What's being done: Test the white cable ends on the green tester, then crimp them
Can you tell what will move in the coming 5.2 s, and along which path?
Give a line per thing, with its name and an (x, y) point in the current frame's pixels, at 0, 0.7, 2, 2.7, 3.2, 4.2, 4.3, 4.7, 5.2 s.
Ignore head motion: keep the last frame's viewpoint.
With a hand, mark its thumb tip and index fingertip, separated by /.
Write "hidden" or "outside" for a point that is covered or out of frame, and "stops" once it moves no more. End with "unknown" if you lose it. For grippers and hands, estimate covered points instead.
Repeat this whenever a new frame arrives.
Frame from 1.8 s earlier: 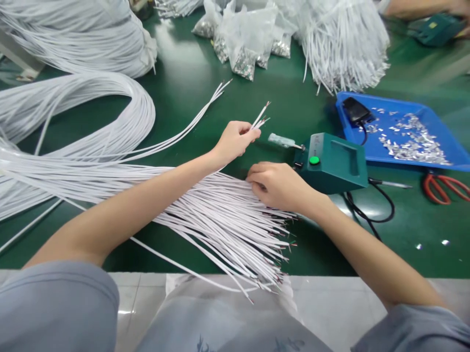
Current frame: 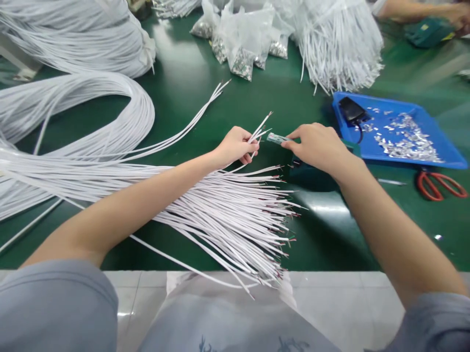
white cable: (258, 136) (258, 137) (262, 139) (263, 147) (262, 146) (253, 157) (253, 158) (251, 158) hidden
white cable: (256, 134) (257, 136) (268, 124) (273, 135) (274, 131) hidden hidden hidden (234, 173)
white cable: (259, 127) (259, 129) (272, 112) (278, 125) (279, 124) (261, 131) (262, 131) (260, 130) (264, 122)
left hand: (259, 146)/(258, 150) (263, 148)/(256, 148) (279, 131)/(266, 150) (288, 144)/(263, 156) (284, 143)/(267, 150) (260, 144)/(257, 151) (260, 144)/(257, 152) (259, 143)/(257, 150) (260, 133)/(259, 143)
right hand: (284, 143)/(286, 143) (266, 149)/(280, 152) (266, 143)/(264, 152) (274, 139)/(273, 142) (276, 142)/(273, 148) (278, 148)/(283, 157) (277, 148)/(283, 157) (296, 132)/(288, 129) (253, 174)/(240, 177)

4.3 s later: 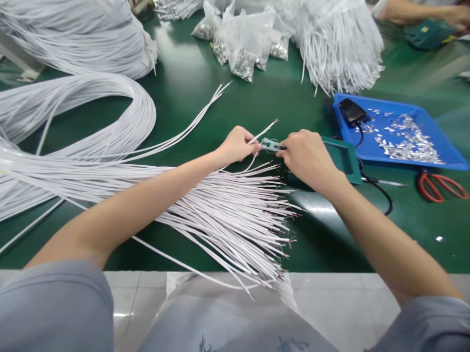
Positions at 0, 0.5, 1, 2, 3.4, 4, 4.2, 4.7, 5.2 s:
white cable: hidden hidden (234, 174) (264, 141) (252, 155) (250, 156) (252, 156) (251, 153) hidden
white cable: (262, 132) (261, 131) (264, 123) (265, 109) (256, 125) (255, 125) (257, 127) (255, 126) (264, 124)
pale green tester clip: (272, 146) (281, 141) (281, 141) (281, 141) (279, 142) (271, 143) (281, 141) stops
left hand: (260, 145)/(257, 153) (259, 144)/(257, 151) (261, 134)/(260, 144) (278, 125)/(260, 142) (259, 145)/(259, 149) (257, 146)/(256, 152) (256, 147)/(257, 150) (259, 147)/(259, 149) (275, 125)/(272, 134)
right hand: (278, 149)/(283, 158) (297, 133)/(289, 130) (253, 175)/(241, 178) (279, 142)/(277, 147) (284, 148)/(292, 153) (280, 141)/(285, 151) (295, 134)/(288, 135) (250, 173)/(237, 169) (263, 165)/(252, 165)

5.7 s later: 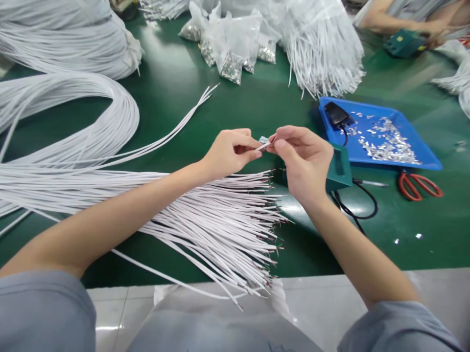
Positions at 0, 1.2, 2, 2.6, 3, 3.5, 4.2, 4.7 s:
white cable: (261, 148) (247, 155) (247, 164) (247, 160) (247, 150) hidden hidden hidden
white cable: (201, 101) (201, 101) (201, 101) (201, 101) (201, 101) (222, 83) (268, 154) (258, 165)
white cable: (203, 96) (203, 96) (203, 96) (203, 96) (203, 96) (222, 77) (262, 145) (258, 150)
white cable: (208, 93) (208, 93) (208, 93) (208, 93) (208, 93) (226, 77) (266, 141) (265, 146)
left hand: (260, 152)/(264, 155) (250, 146)/(253, 146) (250, 154)/(251, 158) (250, 151)/(249, 154) (237, 134)/(237, 132) (221, 99)/(223, 101) (268, 158)/(255, 164) (271, 162)/(258, 167)
right hand: (275, 139)/(275, 135) (274, 152)/(280, 150) (271, 150)/(275, 157) (294, 138)/(281, 129) (232, 181)/(225, 177) (236, 188)/(231, 197) (273, 147)/(268, 150) (264, 150)/(262, 155)

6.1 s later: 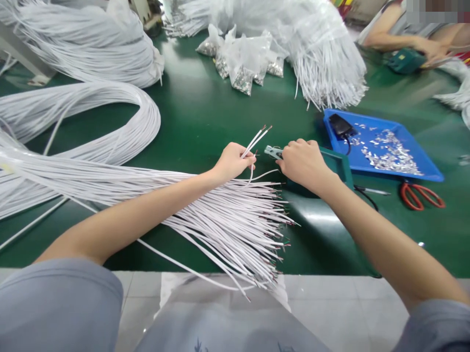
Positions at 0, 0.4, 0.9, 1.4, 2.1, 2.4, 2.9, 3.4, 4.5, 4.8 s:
white cable: (252, 168) (250, 174) (250, 172) (241, 187) hidden hidden hidden hidden hidden hidden
white cable: (252, 142) (252, 144) (252, 141) (259, 134) (273, 159) (275, 159) (271, 163) (249, 164) (255, 165) (259, 164)
white cable: (256, 141) (256, 143) (256, 141) (265, 133) (266, 155) (266, 153) (265, 162) (252, 139) (243, 135) (254, 134)
pale green tester clip: (274, 152) (262, 159) (273, 154) stops
left hand: (254, 159)/(255, 165) (252, 161)/(252, 169) (251, 160)/(251, 167) (258, 144)/(259, 154) (277, 156)/(263, 165) (282, 165)/(263, 169) (282, 169)/(266, 174) (257, 153)/(262, 149) (245, 142)/(249, 139) (265, 147)/(256, 153)
right hand: (279, 160)/(286, 160) (271, 165)/(277, 169) (291, 149)/(279, 144) (251, 193)/(242, 194) (280, 157)/(268, 164) (278, 157)/(280, 158) (277, 158)/(273, 167) (282, 160)/(282, 159) (272, 159)/(281, 162) (273, 160)/(280, 161)

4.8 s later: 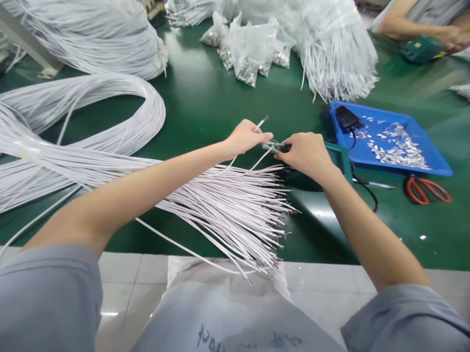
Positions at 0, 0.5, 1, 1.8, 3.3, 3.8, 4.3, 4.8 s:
white cable: (262, 157) (249, 140) (254, 160) (254, 163) hidden hidden hidden hidden
white cable: (258, 127) (252, 117) (256, 134) (256, 137) (267, 136) (260, 131) (261, 139) (255, 158)
left hand: (269, 140)/(260, 145) (262, 129)/(263, 132) (263, 149)/(260, 149) (261, 151)/(259, 152) (272, 136)/(270, 149) (273, 128)/(265, 138) (269, 130)/(268, 137) (266, 148)/(262, 152)
right hand: (276, 153)/(283, 155) (276, 152)/(283, 155) (277, 151)/(283, 154) (275, 151)/(281, 155) (277, 132)/(274, 127) (273, 132)/(272, 138) (281, 150)/(286, 152) (280, 149)/(284, 155)

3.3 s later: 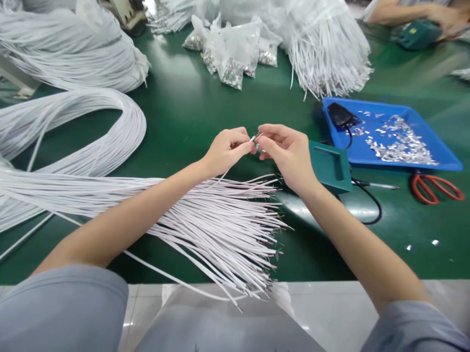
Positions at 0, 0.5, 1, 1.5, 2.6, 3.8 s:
white cable: (249, 143) (242, 138) (244, 145) (243, 165) (254, 175) hidden
left hand: (255, 143)/(254, 156) (255, 134)/(248, 145) (253, 136)/(251, 143) (253, 154)/(249, 158) (256, 169)/(254, 172) (244, 262)/(257, 205)
right hand: (259, 138)/(256, 133) (255, 139)/(255, 145) (270, 155)/(276, 156) (269, 154)/(274, 160) (358, 127)/(341, 118) unknown

